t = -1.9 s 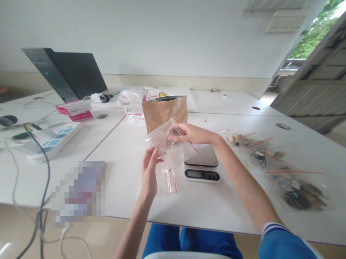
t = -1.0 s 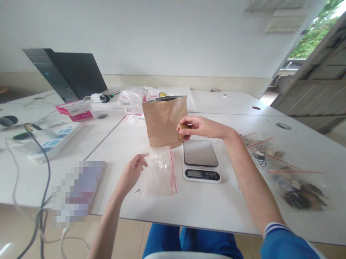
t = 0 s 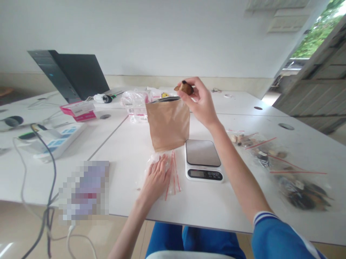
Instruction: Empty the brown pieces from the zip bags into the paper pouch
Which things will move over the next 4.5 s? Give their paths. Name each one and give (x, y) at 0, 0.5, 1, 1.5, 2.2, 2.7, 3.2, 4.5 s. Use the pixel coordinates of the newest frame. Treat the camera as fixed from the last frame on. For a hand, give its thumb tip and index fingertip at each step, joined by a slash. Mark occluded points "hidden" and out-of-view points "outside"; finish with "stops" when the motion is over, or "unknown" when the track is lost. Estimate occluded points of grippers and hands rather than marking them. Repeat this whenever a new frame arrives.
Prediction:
small bunch of brown pieces: (185, 88) (171, 96) hidden hidden hidden hidden hidden hidden
clear zip bag with red seal and small label: (300, 191) (300, 191) (300, 191) (300, 191) (267, 181) (164, 174) (157, 168) (179, 155)
bunch of dark brown slices: (303, 196) (303, 196) (303, 196) (303, 196) (261, 183) (217, 179) (162, 174) (177, 155)
left hand: (167, 170)/(168, 159) (171, 163)/(168, 155) (171, 168)/(171, 161) (169, 173)/(165, 160) (193, 192)/(201, 190) (176, 170)/(176, 171) (146, 150)/(146, 160) (160, 157)/(162, 169)
right hand: (177, 92)/(176, 82) (165, 98)/(163, 89) (170, 103)/(166, 103) (276, 174)/(267, 170) (281, 173)/(284, 173) (170, 162)/(169, 166) (149, 159)/(161, 159) (182, 139)/(196, 141)

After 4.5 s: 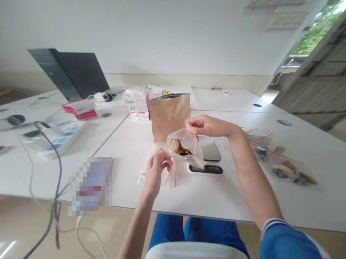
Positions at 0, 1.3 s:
clear zip bag with red seal and small label: (183, 148) (170, 149)
bunch of dark brown slices: (181, 148) (166, 152)
left hand: (164, 151)/(166, 162) (153, 142)/(165, 140)
right hand: (185, 133)/(198, 135) (168, 145)/(164, 145)

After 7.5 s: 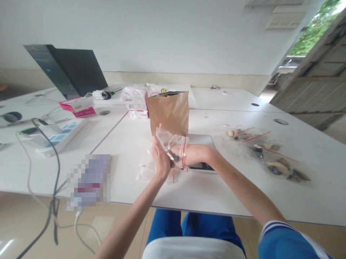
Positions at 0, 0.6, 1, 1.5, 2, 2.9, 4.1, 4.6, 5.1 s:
clear zip bag with red seal and small label: (172, 147) (184, 132) (179, 136) (166, 150) (160, 160) stops
bunch of dark brown slices: (173, 156) (177, 146) (178, 144) (192, 145) (201, 131) (202, 95) hidden hidden hidden
zip bag of tan and dark pieces: (284, 167) (284, 167) (284, 167) (284, 167) (284, 167) (284, 167) (284, 167) (284, 167) (288, 180)
left hand: (155, 135)/(163, 126) (172, 149)/(169, 144) (166, 148)/(162, 146) (150, 157)/(149, 150) (147, 162)/(144, 155) (171, 162)/(171, 150) (165, 160)/(169, 155) (154, 158)/(161, 159) (190, 179)/(198, 184)

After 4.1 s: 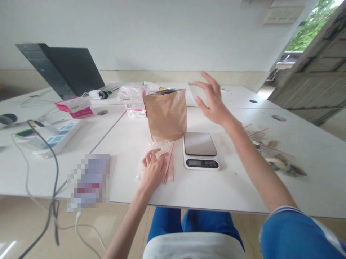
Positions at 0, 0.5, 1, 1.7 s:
zip bag of tan and dark pieces: (283, 163) (283, 163) (284, 177) (148, 142)
left hand: (164, 159)/(167, 154) (152, 158)/(159, 158) (188, 178)/(197, 183) (154, 145)/(162, 148)
right hand: (197, 101)/(192, 90) (274, 149)/(283, 148) (276, 157)/(286, 165) (156, 148)/(157, 147)

